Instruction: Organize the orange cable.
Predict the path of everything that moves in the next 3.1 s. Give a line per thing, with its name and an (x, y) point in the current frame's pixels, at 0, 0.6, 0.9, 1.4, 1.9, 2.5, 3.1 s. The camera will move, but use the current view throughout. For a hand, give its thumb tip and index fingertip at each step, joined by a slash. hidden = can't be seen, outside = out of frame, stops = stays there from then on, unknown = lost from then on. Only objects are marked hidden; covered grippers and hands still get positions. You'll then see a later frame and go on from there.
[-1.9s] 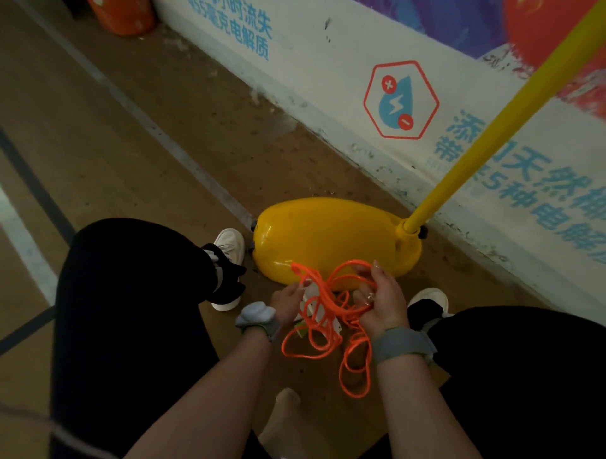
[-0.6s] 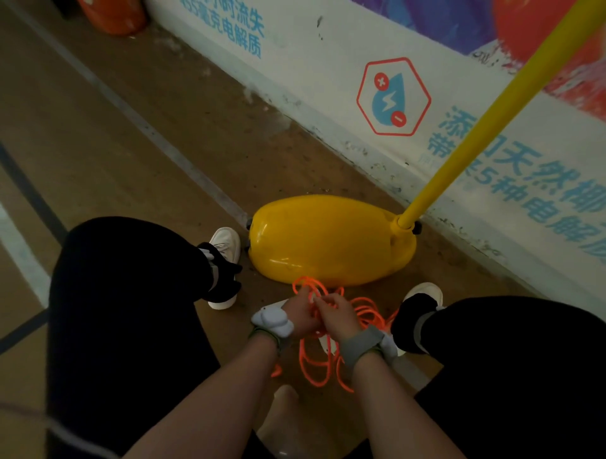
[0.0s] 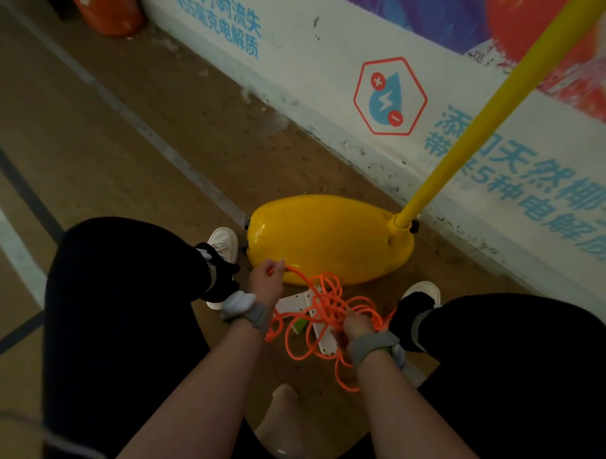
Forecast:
orange cable: (324, 310) (314, 316) (314, 313) (325, 298) (322, 301) (318, 299) (321, 304)
left hand: (284, 259)/(287, 272) (317, 267)/(313, 279) (294, 258)/(292, 265) (314, 288)/(317, 282) (299, 292)/(309, 281) (321, 298)/(308, 282) (313, 302)/(316, 285)
right hand: (343, 312)/(333, 321) (316, 309)/(321, 305) (329, 289)/(329, 300) (345, 274)/(332, 285) (347, 274)/(332, 284) (339, 269)/(330, 275) (325, 269)/(316, 277)

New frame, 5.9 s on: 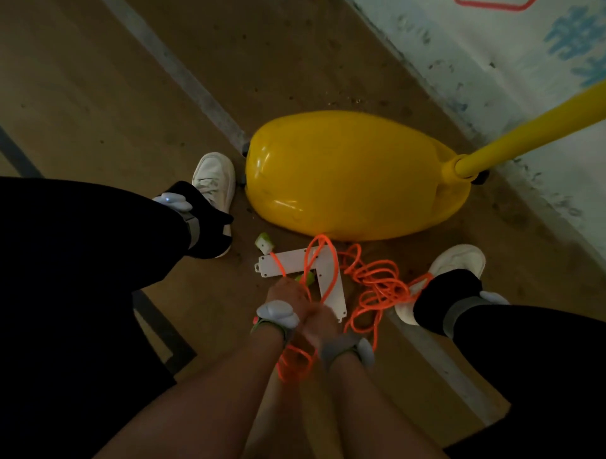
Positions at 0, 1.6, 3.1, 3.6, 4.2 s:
orange cable: (341, 289) (312, 288) (313, 341) (309, 310) (310, 354)
white power strip: (330, 284) (320, 285) (343, 321) (402, 289) (376, 292)
left hand: (306, 291)/(303, 296) (305, 273)/(305, 284) (328, 265)/(317, 284) (242, 230)/(249, 240) (313, 263)/(339, 285)
right hand: (298, 311)/(302, 313) (310, 266)/(355, 274) (324, 314)/(343, 294) (409, 294)/(423, 290) (397, 269)/(385, 274)

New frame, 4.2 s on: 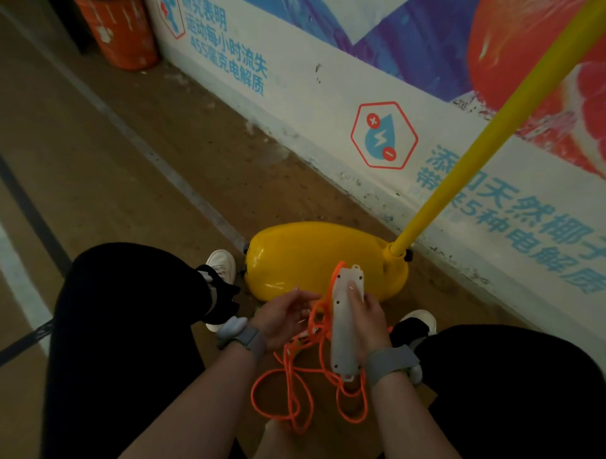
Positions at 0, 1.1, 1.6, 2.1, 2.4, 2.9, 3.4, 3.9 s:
orange cable: (305, 355) (290, 346) (300, 363) (303, 365) (302, 369) (298, 369) (300, 359) (313, 354)
white power strip: (347, 322) (328, 320) (344, 327) (319, 335) (325, 330) (318, 326) (260, 219) (285, 257)
left hand: (302, 290)/(319, 299) (269, 281)/(274, 295) (313, 329)/(311, 322) (311, 329)/(311, 322) (310, 337)/(308, 320) (314, 330)/(311, 320) (255, 251)/(268, 251) (287, 274)/(294, 277)
right hand: (350, 282)/(345, 291) (316, 325)/(326, 311) (321, 332)/(318, 311) (320, 341)/(321, 322) (312, 337)/(305, 322) (339, 325)/(338, 322) (353, 332)/(347, 335) (354, 314)/(363, 295)

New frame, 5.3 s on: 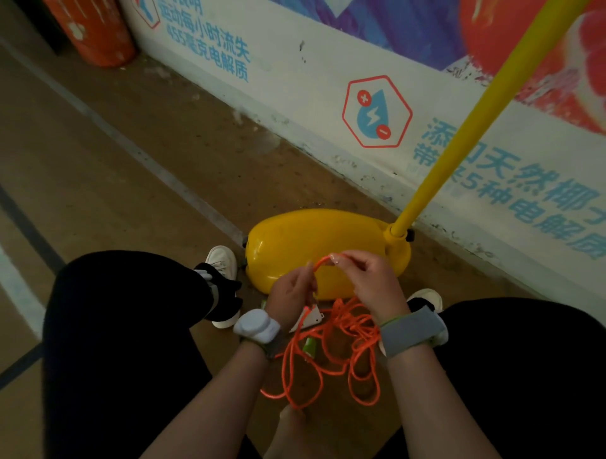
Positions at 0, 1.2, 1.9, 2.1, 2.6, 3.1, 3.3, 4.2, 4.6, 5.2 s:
orange cable: (329, 329) (338, 317) (326, 320) (327, 317) (325, 323) (309, 338) (312, 338) (309, 336) (312, 337) (319, 329)
white power strip: hidden hidden (286, 329) (242, 333) (299, 331) (315, 336) (299, 321) hidden hidden hidden
left hand: (312, 259)/(317, 290) (339, 283)/(335, 269) (295, 275)/(298, 287) (284, 286)/(283, 292) (290, 255)/(310, 283) (295, 259)/(311, 280) (301, 266)/(319, 289) (321, 275)/(330, 276) (310, 268)/(308, 282) (305, 256)/(305, 288)
right hand: (330, 255)/(327, 259) (341, 233)/(333, 241) (316, 241)/(332, 262) (338, 230)/(350, 241) (350, 183)/(346, 212) (324, 273)/(319, 286) (328, 285)/(333, 289) (311, 285)/(305, 288) (297, 301)/(290, 284) (312, 286)/(323, 292)

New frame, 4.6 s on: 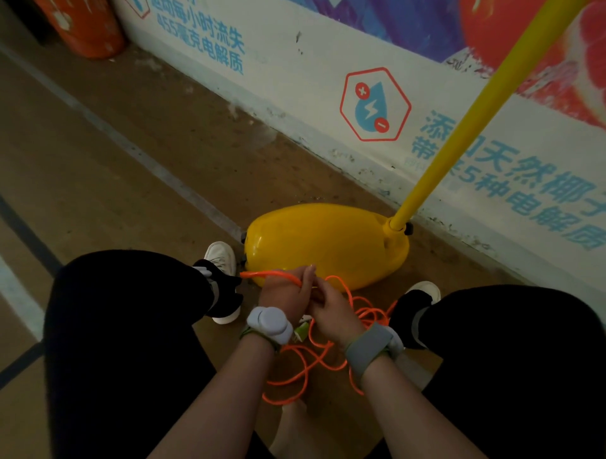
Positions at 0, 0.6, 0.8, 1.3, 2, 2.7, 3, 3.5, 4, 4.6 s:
orange cable: (316, 331) (324, 324) (337, 316) (332, 320) (326, 315) (307, 335) (309, 340) (306, 334) (313, 339) (329, 330)
white power strip: hidden hidden (318, 363) (286, 336) (268, 297) (276, 322) (277, 318) (261, 300) (274, 317) (290, 339)
left hand: (313, 263)/(310, 277) (308, 251)/(309, 283) (326, 256)/(337, 322) (323, 251)/(326, 290) (254, 223)/(253, 241) (266, 233)/(275, 265) (279, 240)/(286, 270) (309, 261)/(300, 265) (317, 261)/(305, 261) (337, 280)/(322, 307)
right hand: (300, 296)/(293, 279) (316, 281)/(327, 286) (320, 263)/(326, 263) (339, 259)/(341, 276) (351, 270)/(349, 292) (315, 298)/(309, 314) (320, 296)/(315, 310) (304, 314)/(298, 305) (295, 315)/(289, 303) (321, 289)/(340, 284)

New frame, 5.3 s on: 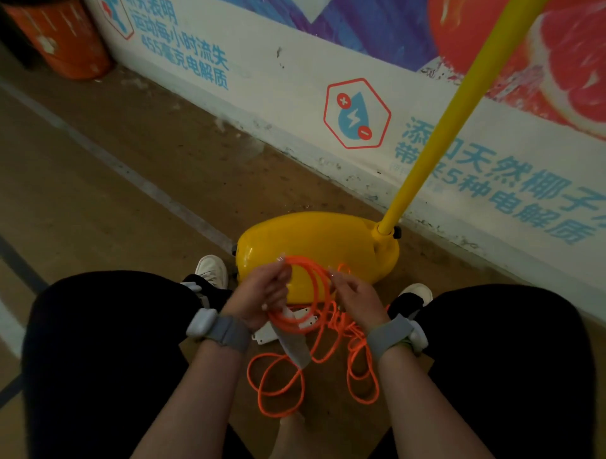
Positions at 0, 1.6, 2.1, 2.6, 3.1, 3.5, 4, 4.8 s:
orange cable: (314, 312) (303, 338) (306, 330) (301, 303) (304, 317) (305, 314) (289, 291) (310, 325)
white power strip: (291, 341) hidden hidden (285, 319) (280, 358) (309, 351) (247, 292) (287, 361)
left hand: (286, 256)/(280, 278) (312, 282)/(324, 300) (305, 289)/(296, 311) (240, 238)/(247, 256) (283, 260)/(286, 284) (283, 250)/(288, 274) (180, 246)/(197, 256) (296, 270)/(289, 295)
right hand: (328, 270)/(324, 292) (302, 306)/(307, 288) (340, 300)/(333, 292) (373, 312)/(364, 313) (337, 300)/(335, 284) (300, 312)/(295, 314) (340, 301)/(339, 312) (329, 278)/(333, 277)

